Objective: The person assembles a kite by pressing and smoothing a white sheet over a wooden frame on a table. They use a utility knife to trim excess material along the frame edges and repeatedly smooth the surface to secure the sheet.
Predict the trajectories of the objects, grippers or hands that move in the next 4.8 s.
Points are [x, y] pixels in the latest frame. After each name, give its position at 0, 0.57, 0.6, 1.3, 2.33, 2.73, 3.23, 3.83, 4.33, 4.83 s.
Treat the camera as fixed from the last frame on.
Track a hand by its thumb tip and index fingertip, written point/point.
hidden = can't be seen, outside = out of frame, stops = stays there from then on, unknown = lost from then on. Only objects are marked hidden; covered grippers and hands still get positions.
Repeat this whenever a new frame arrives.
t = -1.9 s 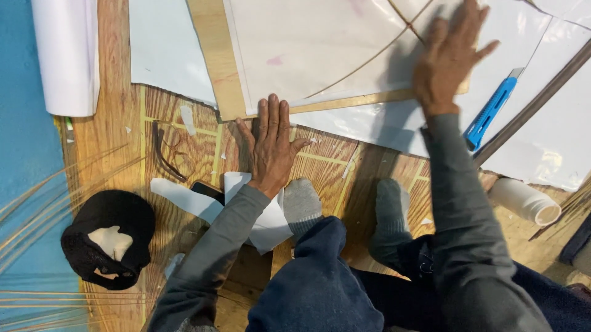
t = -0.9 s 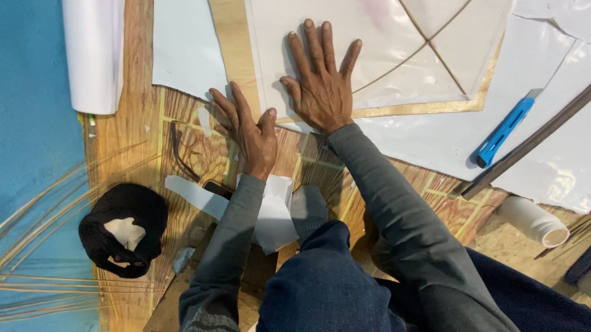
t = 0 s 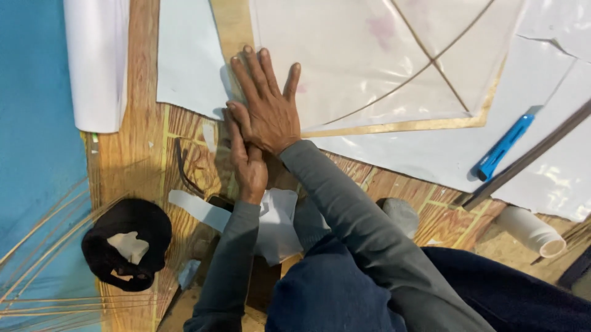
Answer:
left hand: [254, 134]/[225, 111] [279, 133]/[235, 110] [279, 134]/[235, 110] [284, 132]/[238, 108] [421, 157]/[427, 116] [380, 163]/[379, 118] [324, 164]/[315, 132] [304, 167]/[292, 137] stops
right hand: [228, 102]/[233, 61] [299, 112]/[307, 62] [307, 110]/[314, 59] [485, 79]/[516, 34] [463, 71]/[491, 31] [463, 70]/[492, 30] [463, 70]/[491, 31] [522, 71]/[544, 44] [331, 120]/[354, 76] [324, 127]/[347, 80]

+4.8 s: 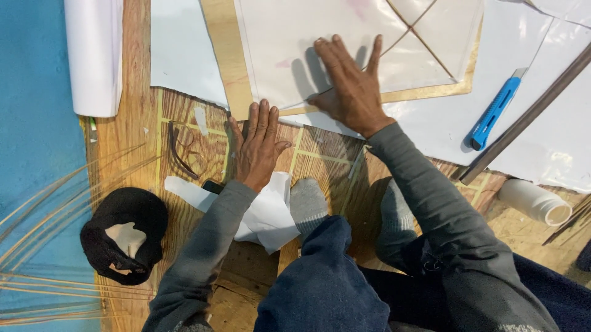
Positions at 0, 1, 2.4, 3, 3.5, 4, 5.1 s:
white translucent kite with bamboo frame: [356, 35] [356, 35] [356, 35] [356, 35] [356, 35] [356, 35] [380, 3]
left hand: [290, 143]/[275, 110] [288, 144]/[276, 109] [279, 132]/[267, 105] [268, 103]/[221, 85] [269, 106]/[223, 86] [268, 108]/[224, 87] [273, 109]/[228, 86]
right hand: [306, 100]/[320, 43] [443, 70]/[503, 28] [279, 57]/[276, 22] [248, 95]/[246, 55] [417, 46]/outside [572, 89]/[570, 52] [493, 81]/[512, 63]

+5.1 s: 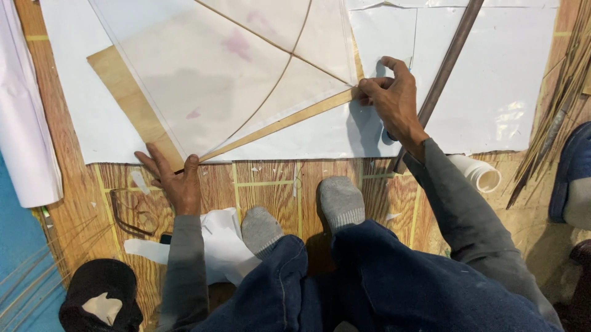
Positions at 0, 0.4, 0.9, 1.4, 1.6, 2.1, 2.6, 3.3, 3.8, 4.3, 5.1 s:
white translucent kite with bamboo frame: [226, 51] [223, 50] [226, 50] [220, 52] [214, 50] [216, 50] [217, 49] [198, 43] [198, 43] [219, 45] [203, 44]
plywood board: [222, 76] [222, 76] [222, 76] [222, 76] [222, 76] [222, 76] [222, 76] [222, 76] [231, 75] [250, 81] [252, 89]
blue utility knife: [390, 135] [390, 135] [390, 135] [390, 135] [390, 135] [390, 135] [398, 93] [395, 89] [387, 84] [417, 74] [415, 87]
left hand: [193, 155]/[146, 146] [192, 156]/[146, 147] [184, 161]/[144, 151] [251, 156]/[250, 149] [290, 142]/[292, 139] [280, 139]/[281, 143] [285, 141]/[277, 140] [164, 151]/[137, 149] [166, 159]/[128, 165] [194, 176]/[157, 176] [252, 110]/[256, 104]
right hand: [363, 81]/[380, 60] [356, 85]/[380, 57] [356, 92]/[384, 59] [327, 116]/[350, 89] [309, 132]/[330, 104] [349, 115]/[369, 94] [391, 115]/[413, 89] [376, 109]/[409, 75] [366, 103]/[392, 77] [389, 87]/[419, 63] [397, 100]/[405, 84]

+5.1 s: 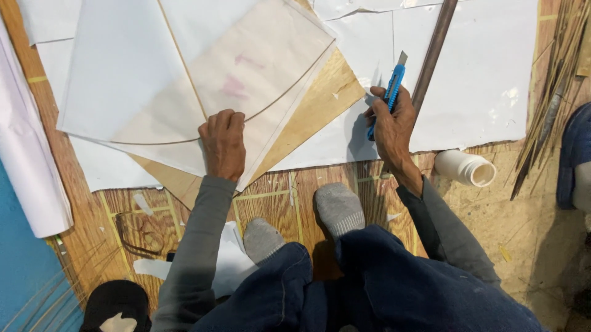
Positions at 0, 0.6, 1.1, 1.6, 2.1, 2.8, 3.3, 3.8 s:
white translucent kite with bamboo frame: [185, 69] [163, 81] [163, 74] [164, 75] [164, 75] [161, 77] [164, 93] [167, 97]
blue utility knife: [392, 89] [349, 86] [320, 71] [317, 66] [315, 66] [345, 85] [311, 114] [301, 114]
left hand: [237, 127]/[241, 121] [225, 133]/[228, 131] [297, 61]/[304, 55] [293, 59]/[307, 49] [285, 64]/[306, 49] [289, 69]/[300, 48] [270, 114]/[273, 99] [275, 115]/[271, 99]
right hand: [377, 104]/[383, 87] [348, 108]/[357, 82] [323, 101]/[333, 72] [323, 99]/[330, 70] [318, 101]/[326, 73] [350, 113]/[361, 84] [331, 131]/[330, 116] [327, 128]/[325, 120]

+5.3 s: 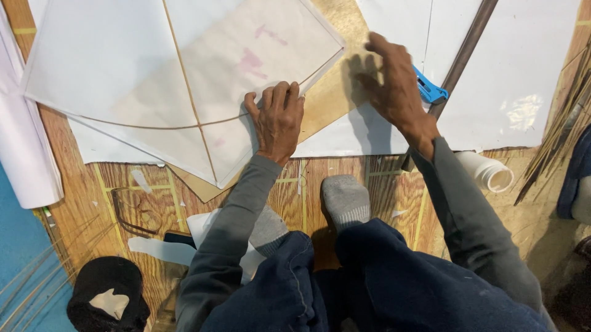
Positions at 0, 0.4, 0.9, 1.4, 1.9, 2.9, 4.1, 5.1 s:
left hand: [299, 96]/[295, 87] [298, 99]/[294, 87] [300, 92]/[300, 83] [301, 84]/[304, 87] [303, 85]/[303, 84] [311, 74]/[314, 81] [311, 72]/[310, 80] [297, 109]/[289, 102]
right hand: [360, 72]/[371, 41] [340, 57]/[327, 35] [336, 53]/[325, 31] [339, 47]/[331, 16] [338, 44]/[334, 7] [345, 44]/[338, 22] [344, 44]/[339, 8] [289, 20]/outside

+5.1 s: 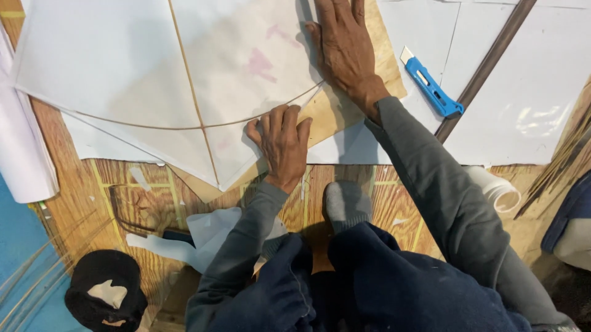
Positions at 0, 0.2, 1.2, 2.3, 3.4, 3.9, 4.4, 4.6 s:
left hand: [308, 119]/[300, 112] [297, 123]/[293, 125] [285, 121]/[277, 107] [273, 130]/[304, 106] [272, 132]/[304, 106] [278, 137]/[275, 124] [263, 147]/[258, 152] [259, 147]/[257, 153]
right hand: [308, 26]/outside [307, 28]/outside [306, 29]/outside [330, 20]/outside [312, 50]/[315, 7] [282, 61]/[283, 10] stops

